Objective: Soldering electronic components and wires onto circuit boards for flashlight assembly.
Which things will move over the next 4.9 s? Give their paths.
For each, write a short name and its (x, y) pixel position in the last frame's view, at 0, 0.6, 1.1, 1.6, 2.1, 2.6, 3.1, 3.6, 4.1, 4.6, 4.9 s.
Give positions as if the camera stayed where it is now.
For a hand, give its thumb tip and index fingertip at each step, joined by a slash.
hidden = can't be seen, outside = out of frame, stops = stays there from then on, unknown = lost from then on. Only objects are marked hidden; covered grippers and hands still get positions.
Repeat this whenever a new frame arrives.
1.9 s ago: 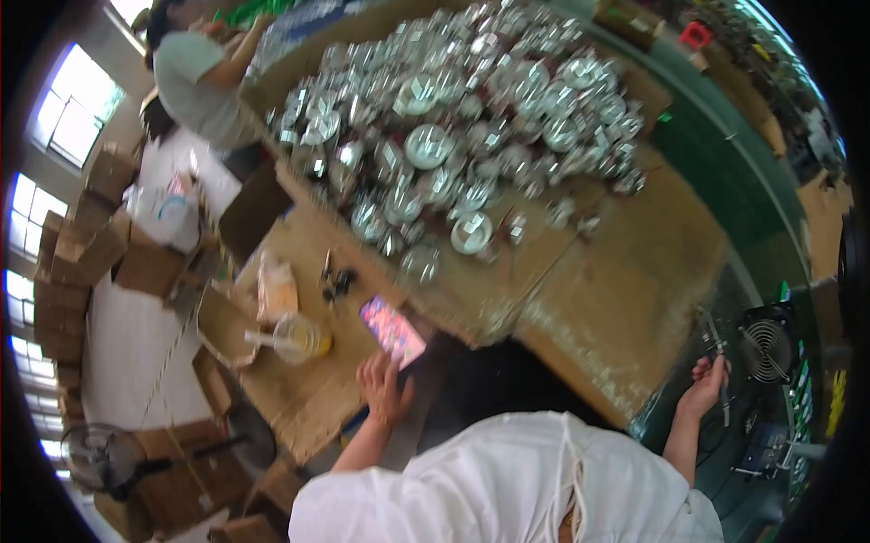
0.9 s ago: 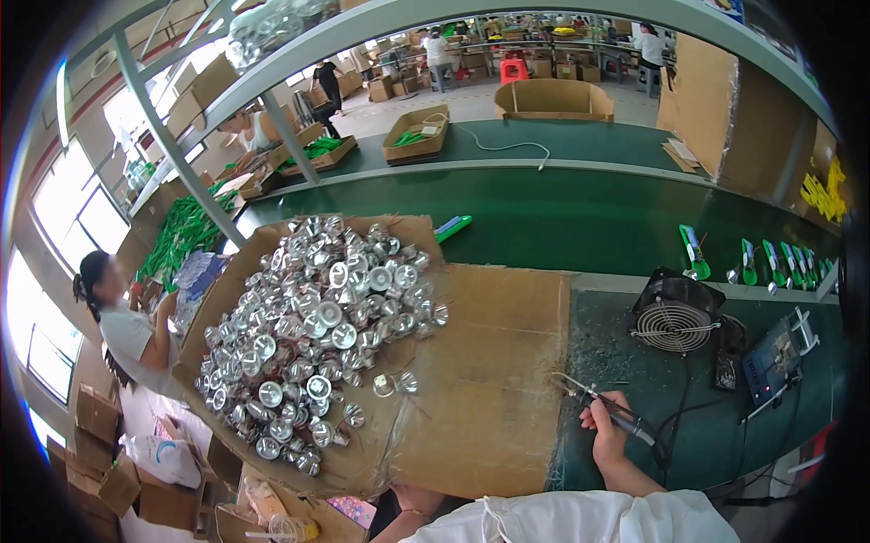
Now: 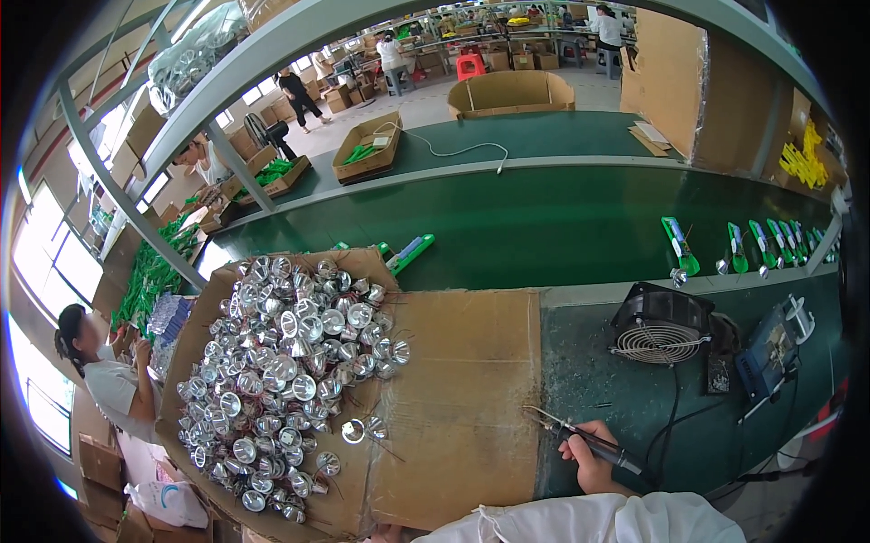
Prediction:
left hand: (421, 514)/(404, 488) (413, 522)/(403, 500) (414, 530)/(408, 510) (409, 539)/(408, 521) (406, 529)/(401, 525) (392, 532)/(384, 529) (408, 519)/(395, 514) (409, 519)/(393, 512) (414, 515)/(395, 506) (415, 511)/(391, 501) (419, 507)/(392, 497)

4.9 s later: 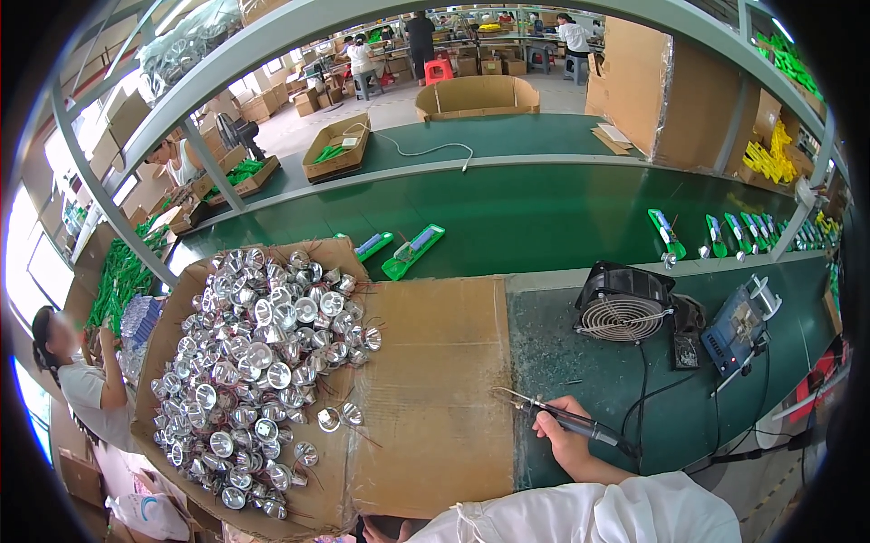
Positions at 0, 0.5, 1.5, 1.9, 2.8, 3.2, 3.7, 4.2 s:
soldering iron: (574, 421) (573, 421) (570, 420) (563, 426) (557, 431) (555, 428) (564, 428) (573, 417)
left hand: (398, 500)/(370, 492) (401, 502)/(368, 492) (409, 519)/(362, 510) (413, 521)/(361, 514) (401, 514)/(374, 500) (387, 500)/(369, 484) (378, 497)/(368, 482) (441, 358)/(438, 347)

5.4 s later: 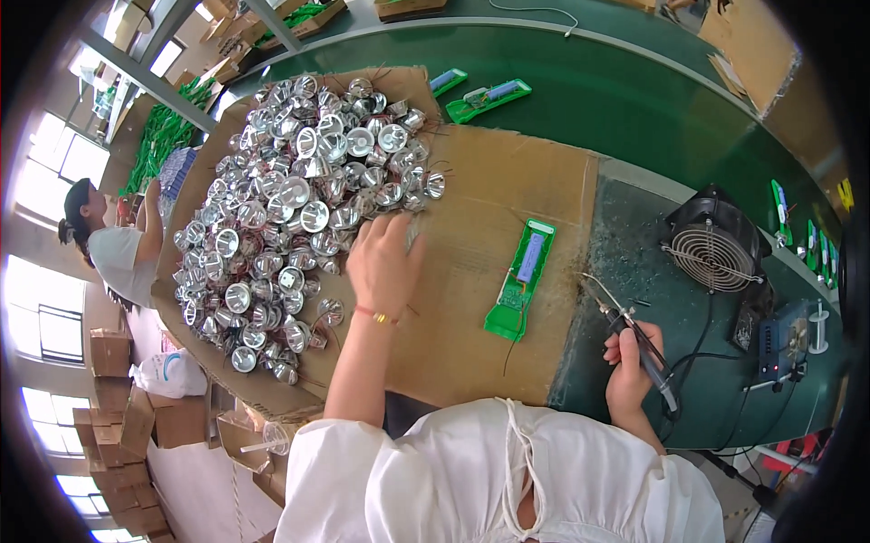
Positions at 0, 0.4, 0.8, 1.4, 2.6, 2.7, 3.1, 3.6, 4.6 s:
soldering iron: (639, 350) (630, 368) (605, 373) (601, 368) (606, 365) (603, 362) (597, 357) (607, 357) (630, 341)
green flashlight housing with battery: (487, 100) (487, 100) (487, 100) (487, 100) (487, 100) (487, 100) (487, 100) (487, 100) (548, 102)
silver reflector cup with wires: (434, 185) (432, 194) hidden hidden (465, 325) (481, 341) (479, 339) (480, 337) (576, 138)
left hand: (422, 231)/(409, 219) (427, 177)/(422, 173) (484, 316)/(483, 316) (500, 317)/(496, 314) (490, 317)/(485, 312) (495, 312)/(488, 310) (496, 312)/(488, 312) (498, 311)/(489, 314) (531, 120)/(517, 100)
right hand: (630, 328)/(629, 325) (615, 352)/(617, 347) (579, 362)/(587, 351) (575, 350)/(582, 344) (583, 349)/(588, 341) (578, 347)/(584, 339) (573, 342)/(578, 337) (586, 343)/(593, 336) (613, 326)/(617, 323)

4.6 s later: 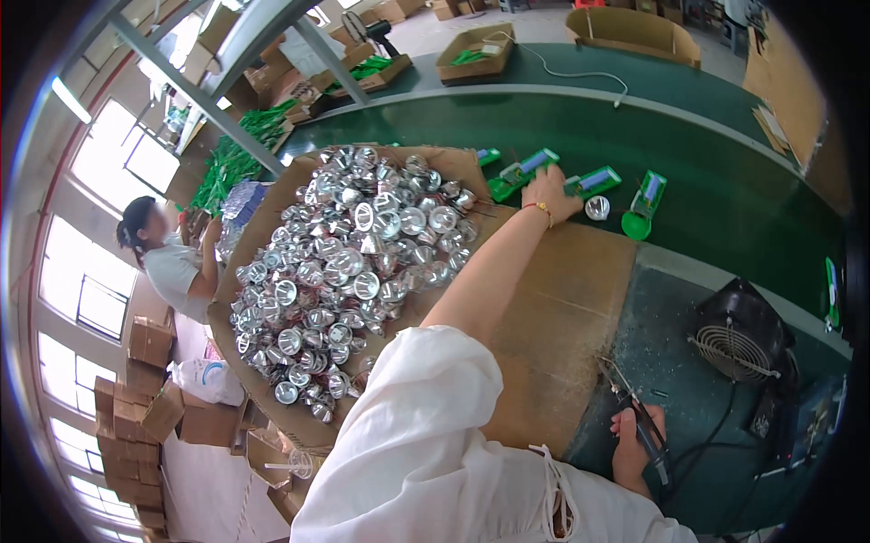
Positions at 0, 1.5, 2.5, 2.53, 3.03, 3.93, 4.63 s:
soldering iron: (642, 424) (603, 438) (601, 432) (601, 432) (598, 433) (631, 430) (638, 414)
green flashlight housing with battery: (587, 186) (540, 354) stops
left hand: (573, 201)/(561, 180) (516, 376)/(509, 373) (522, 373)/(511, 375) (522, 373)/(511, 375) (521, 373)/(510, 375) (531, 366)/(520, 367) (535, 366)/(525, 367)
right hand: (627, 408)/(632, 406) (583, 424)/(592, 418) (577, 414)/(585, 412) (578, 415)/(586, 412) (576, 414)/(583, 411) (614, 411)/(620, 406) (629, 401)/(628, 394)

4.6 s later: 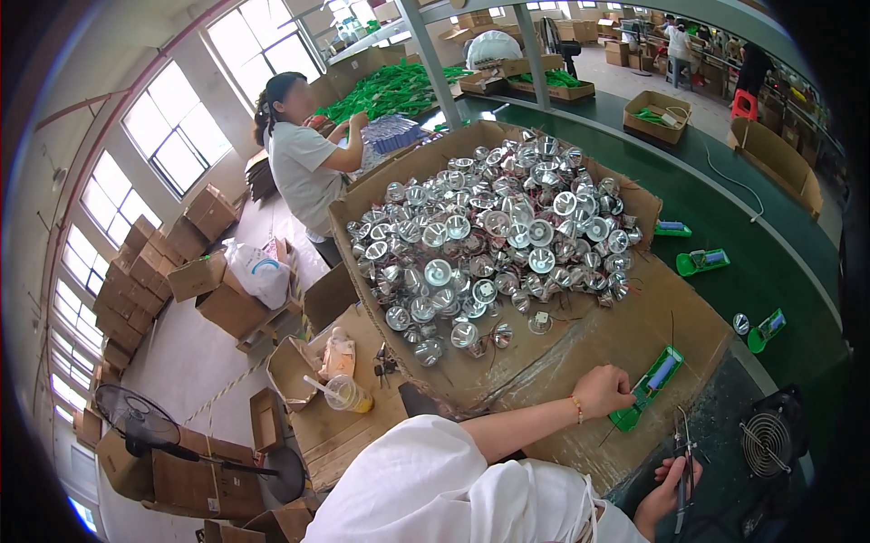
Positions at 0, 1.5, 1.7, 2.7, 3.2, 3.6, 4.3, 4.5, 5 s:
soldering iron: (684, 472) (685, 475) (684, 476) (663, 479) (663, 475) (674, 480) (675, 487) stops
green flashlight housing with battery: (647, 388) (647, 388) (647, 388) (647, 388) (647, 388) (647, 388) (647, 388) (695, 365) (770, 328)
green flashlight housing with battery: (703, 261) (703, 261) (703, 261) (703, 261) (703, 261) (703, 261) (703, 261) (703, 261) (725, 295)
silver reflector cup with wires: hidden hidden hidden (599, 420) (588, 428) (587, 428) (583, 419) (645, 397) (751, 337)
left hand: (629, 398)/(619, 396) (630, 397)/(618, 395) (630, 397)/(617, 395) (620, 404)/(615, 402) (617, 408)/(613, 405) (618, 409)/(613, 406) (613, 392)/(608, 393) (660, 373)/(655, 373) (700, 316)/(696, 305)
right hand: (684, 457)/(683, 453) (685, 457)/(683, 453) (684, 456)/(683, 453) (655, 462)/(663, 461) (653, 455)/(657, 455) (667, 460)/(670, 460) (674, 466)/(676, 468) (676, 464)/(676, 465) (668, 462)/(671, 463)

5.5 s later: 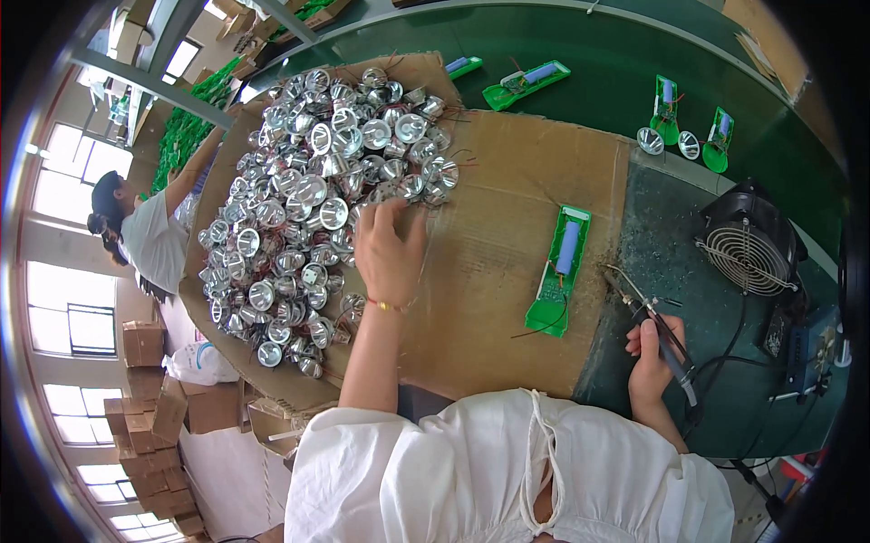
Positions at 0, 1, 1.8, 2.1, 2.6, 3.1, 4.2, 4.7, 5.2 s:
soldering iron: (662, 343) (662, 352) (624, 374) (630, 369) (626, 365) (645, 368) (640, 377) (640, 375) (654, 369)
silver reflector cup with wires: hidden hidden (480, 318) hidden hidden hidden (521, 356) (530, 359) (530, 358)
left hand: (422, 214)/(403, 203) (455, 258)/(452, 273) (508, 303)/(500, 303) (534, 306)/(523, 310) (534, 301)/(527, 303) (533, 301)/(526, 303) (545, 311)/(537, 307) stops
right hand: (647, 320)/(649, 317) (649, 329)/(649, 325) (602, 360)/(613, 348) (605, 352)/(613, 346) (601, 346)/(608, 340) (625, 347)/(631, 340) (613, 352)/(620, 347) (612, 351)/(617, 345) (635, 345)/(640, 340)

